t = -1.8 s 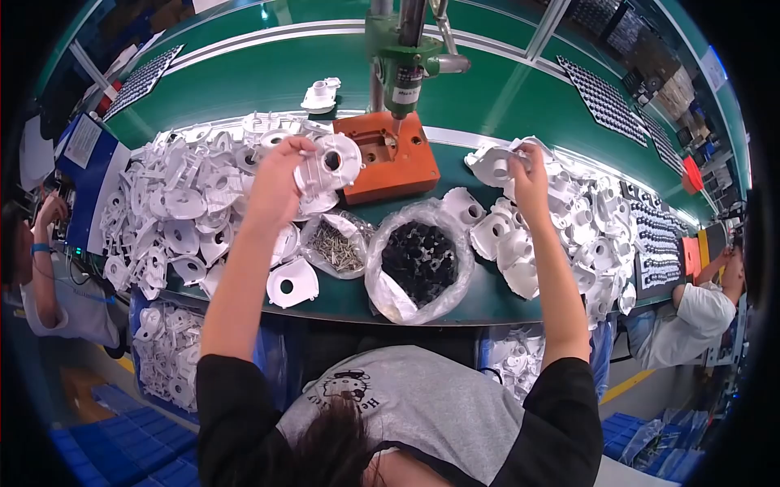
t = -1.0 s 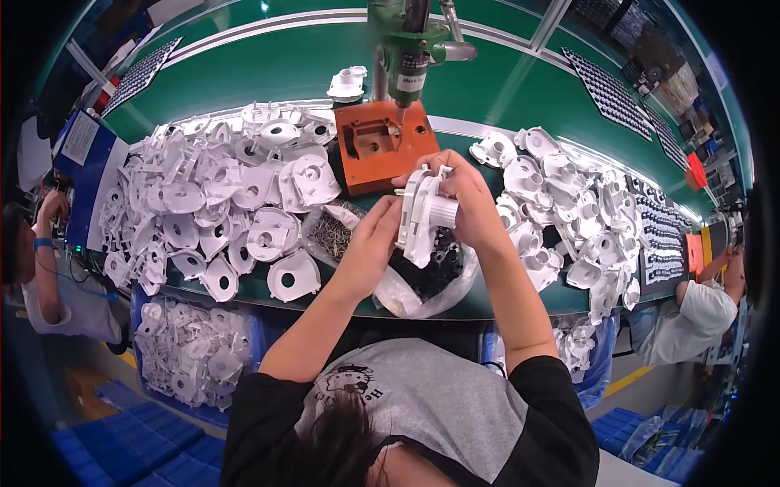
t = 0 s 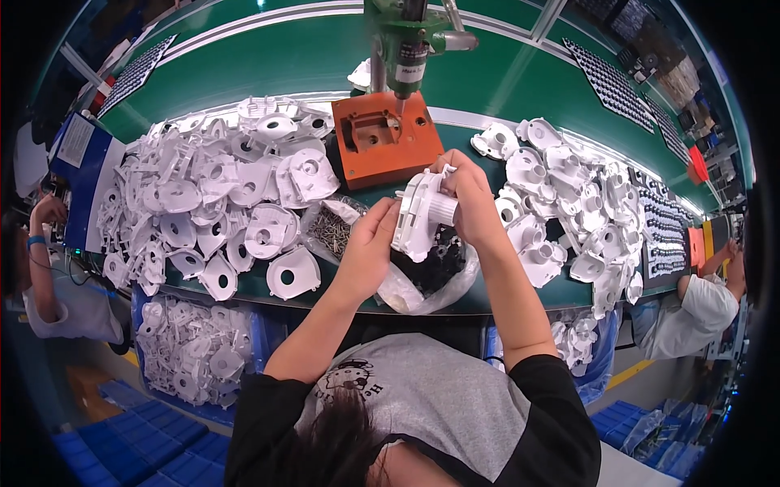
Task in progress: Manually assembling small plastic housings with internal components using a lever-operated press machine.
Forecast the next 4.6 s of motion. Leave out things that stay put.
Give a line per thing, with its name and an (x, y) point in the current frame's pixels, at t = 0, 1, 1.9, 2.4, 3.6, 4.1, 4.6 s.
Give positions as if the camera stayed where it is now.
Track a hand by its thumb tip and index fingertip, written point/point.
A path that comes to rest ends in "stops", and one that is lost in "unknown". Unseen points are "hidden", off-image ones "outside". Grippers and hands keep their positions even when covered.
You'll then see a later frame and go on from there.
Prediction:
white plastic housing base: (406, 214) (409, 215) (386, 134) stops
white housing cover with spout: (428, 211) (412, 198) (386, 124) stops
small black plastic insert: hidden hidden (451, 231) (413, 123) (395, 123) stops
left hand: (394, 204)/(411, 213) (400, 232)/(413, 211) (377, 142)/(372, 134) (395, 175)/(379, 141) (381, 149)/(373, 143) (399, 161)/(383, 142) (403, 164)/(382, 141)
right hand: (445, 180)/(437, 176) (432, 184)/(426, 184) (455, 235)/(457, 226) (424, 125)/(423, 119) (344, 251)/(343, 246) (419, 126)/(418, 123) (405, 115)/(408, 111)

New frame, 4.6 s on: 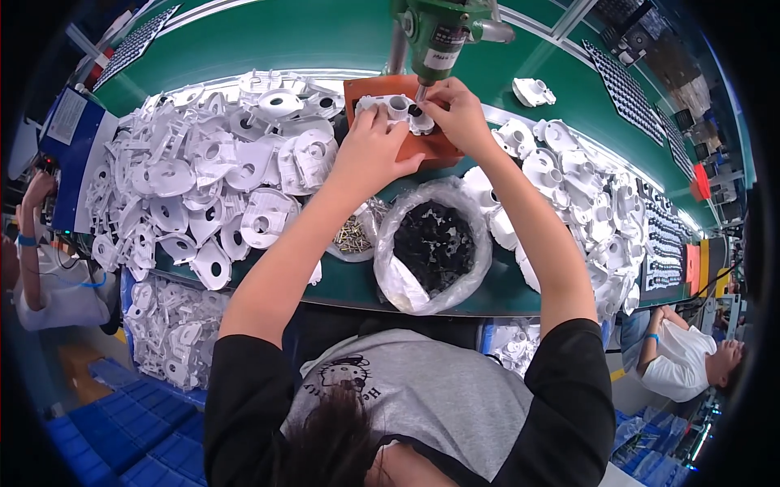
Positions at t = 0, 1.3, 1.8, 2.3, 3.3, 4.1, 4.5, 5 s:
white plastic housing base: (395, 122) (392, 116) (438, 119) (412, 117) (380, 20) stops
white housing cover with spout: (397, 111) (392, 104) (441, 109) (415, 106) (382, 15) stops
white plastic housing base: hidden hidden hidden hidden (271, 83) (429, 164) (425, 178) (391, 120)
white housing cover with spout: (514, 139) (514, 139) (514, 139) (514, 139) (504, 143) (461, 165) (451, 179) (400, 109)
press lever with red knob: (494, 10) (483, 4) (600, 29) (611, 39) outside stops
left hand: (417, 154)/(396, 128) (411, 150)/(396, 107) (438, 173)/(432, 132) (418, 139)/(386, 103) (307, 77)/(292, 75) (419, 175)/(420, 150) (420, 200)/(419, 164) (381, 93)/(377, 88)
right hand: (422, 102)/(426, 98) outside unknown

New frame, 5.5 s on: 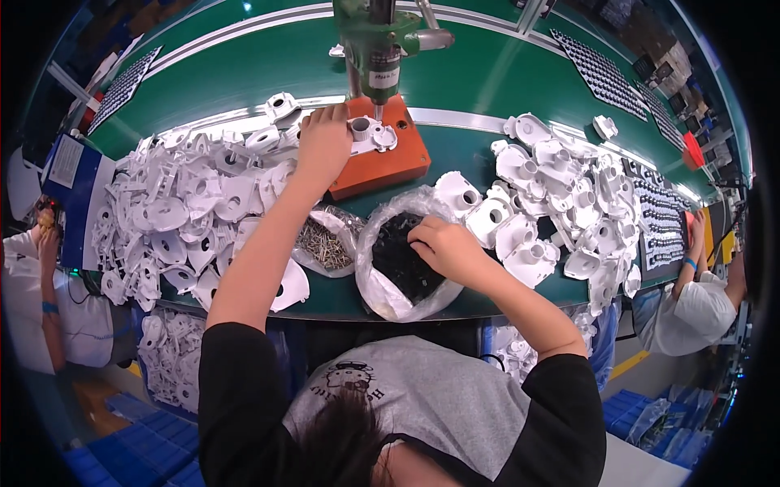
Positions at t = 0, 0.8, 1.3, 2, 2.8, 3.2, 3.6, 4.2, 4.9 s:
press lever with red knob: (428, 15) (428, 15) (428, 15) (428, 15) (428, 15) (428, 15) (428, 15) (504, 15) (419, 12)
small black plastic insert: (409, 241) (380, 126) (374, 128) stops
small metal pin: hidden hidden hidden (337, 233) (373, 124) hidden hidden hidden hidden
left hand: (346, 128)/(344, 116) (383, 179)/(359, 152) (358, 155)/(352, 152) (355, 158)/(350, 154) (349, 161)/(347, 152) (347, 165)/(345, 152) (364, 171)/(353, 153) (366, 185)/(346, 156) (363, 149)/(349, 131)
right hand: (416, 245)/(414, 238) (379, 125)/(389, 98) (336, 247)/(334, 240) (348, 231)/(343, 224) (376, 125)/(381, 118) (384, 141)/(377, 130) (486, 6)/(469, 6) (649, 33)/(640, 21) outside

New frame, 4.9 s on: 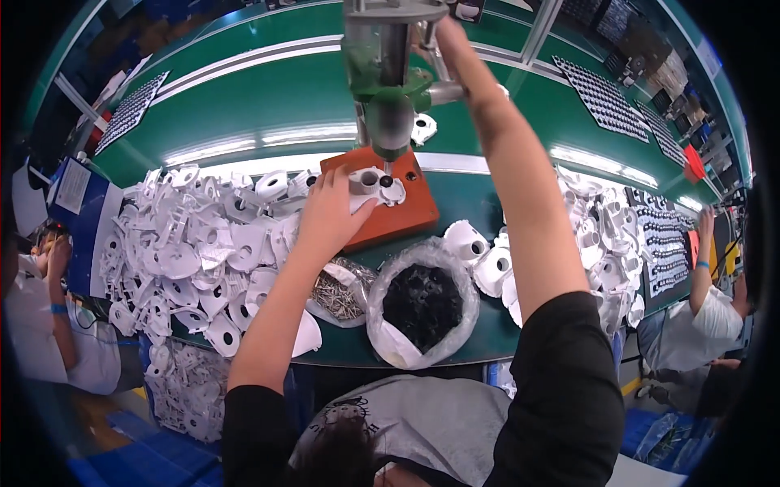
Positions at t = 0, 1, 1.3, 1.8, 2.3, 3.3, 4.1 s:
white plastic housing base: (370, 195) (317, 114) (355, 128) stops
white housing cover with spout: (370, 184) (323, 110) (355, 119) stops
white plastic housing base: (423, 128) (465, 212) (409, 255) (363, 290) (399, 309) (382, 334) (402, 307)
white housing cover with spout: (467, 242) (467, 242) (467, 242) (470, 225) (415, 288) (403, 315) (409, 285)
press lever with red knob: (436, 55) (450, 66) stops
left hand: (378, 201)/(364, 181) (338, 136)/(324, 124) (389, 248)/(388, 216) (352, 278)/(357, 252) (380, 274)/(410, 269) (377, 288)/(416, 291) (397, 320)/(400, 301)
right hand: (427, 16)/(418, 24) (442, 239)/(463, 174) (407, 284)/(413, 226) (479, 238)/(485, 211) (439, 299)/(419, 289) (423, 321)/(395, 301) (416, 286)/(412, 259)

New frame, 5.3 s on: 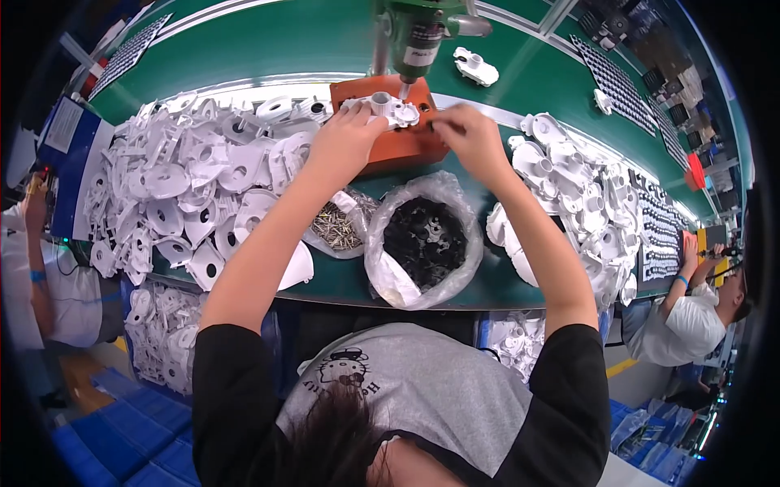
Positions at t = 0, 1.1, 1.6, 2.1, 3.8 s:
white housing cover with spout: (383, 108) (379, 114) (381, 113) (383, 109) (367, 113)
press lever with red knob: (470, 9) (470, 9) (470, 9) (470, 9) outside
small black plastic insert: (429, 123) (402, 109) stops
left hand: (369, 131)/(375, 126) (377, 155)/(372, 127) (378, 146)/(375, 126) (388, 162)/(381, 126) (386, 169)/(373, 134)
right hand: (439, 129)/(433, 118) (388, 171)/(387, 160) (323, 233)/(324, 226) (418, 106)/(416, 105) outside

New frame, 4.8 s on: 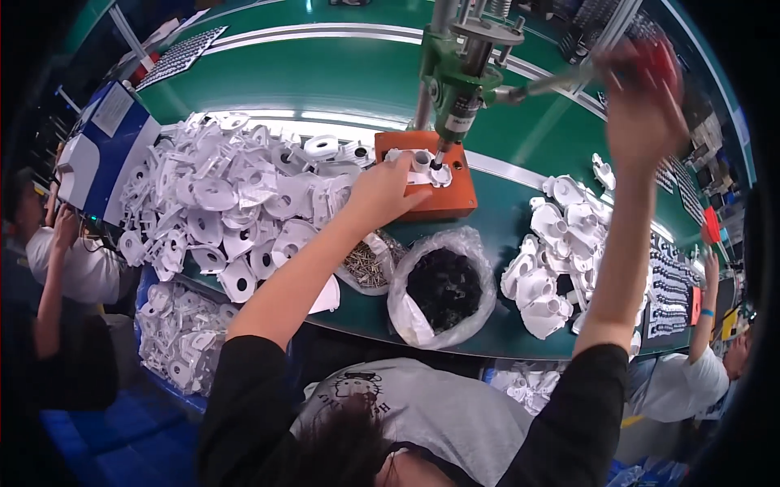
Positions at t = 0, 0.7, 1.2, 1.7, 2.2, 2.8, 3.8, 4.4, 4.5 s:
white plastic housing base: (417, 174) (403, 131) (389, 101) (512, 154) stops
white housing cover with spout: (419, 164) (409, 119) (387, 89) (514, 146) stops
white plastic housing base: (340, 197) (340, 197) (345, 203) (351, 209) (359, 196) (458, 266) (438, 250) (416, 173) (414, 174)
white housing cover with spout: (545, 317) (545, 317) (545, 317) (545, 316) (574, 312) (481, 255) (443, 239) (416, 161) (414, 162)
press lever with red knob: (570, 78) (507, 79) stops
left hand: (424, 193)/(408, 160) (406, 133)/(398, 113) (401, 99)/(364, 83) (347, 207)/(334, 172) (359, 211)/(342, 179) (439, 286)/(429, 217) (420, 268)/(407, 239) (401, 147)/(399, 143) (402, 147)/(401, 142)
right hand: (667, 85)/(646, 41) (575, 268)/(575, 252) (506, 346)/(528, 320) (533, 322)/(549, 300) (571, 306)/(574, 297) (477, 286)/(482, 250) (434, 273)/(433, 248) (460, 292)/(458, 280) (455, 293)/(453, 280)

